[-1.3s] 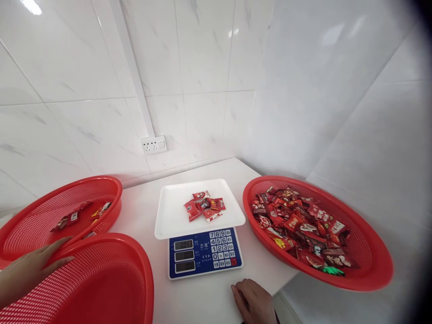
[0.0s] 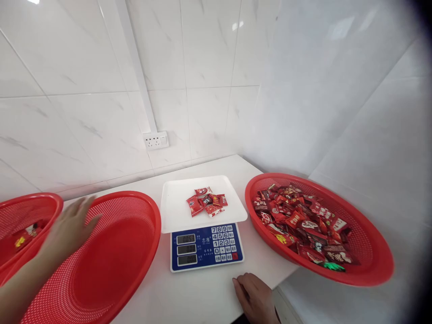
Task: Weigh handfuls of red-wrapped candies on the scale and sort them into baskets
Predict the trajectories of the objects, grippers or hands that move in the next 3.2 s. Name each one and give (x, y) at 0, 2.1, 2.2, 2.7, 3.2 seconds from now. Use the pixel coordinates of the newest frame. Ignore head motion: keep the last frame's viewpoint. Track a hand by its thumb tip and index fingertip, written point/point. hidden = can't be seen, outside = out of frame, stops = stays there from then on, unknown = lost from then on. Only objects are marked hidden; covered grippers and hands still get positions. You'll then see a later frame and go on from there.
large red plastic basket: (98, 261) (93, 270) stops
red-wrapped candy: (207, 200) (207, 200) (207, 200) (209, 199) (127, 225)
left hand: (99, 210)/(95, 196) (138, 214)/(137, 207) (151, 207)/(151, 200) (208, 202)/(208, 199) (142, 221)/(139, 216)

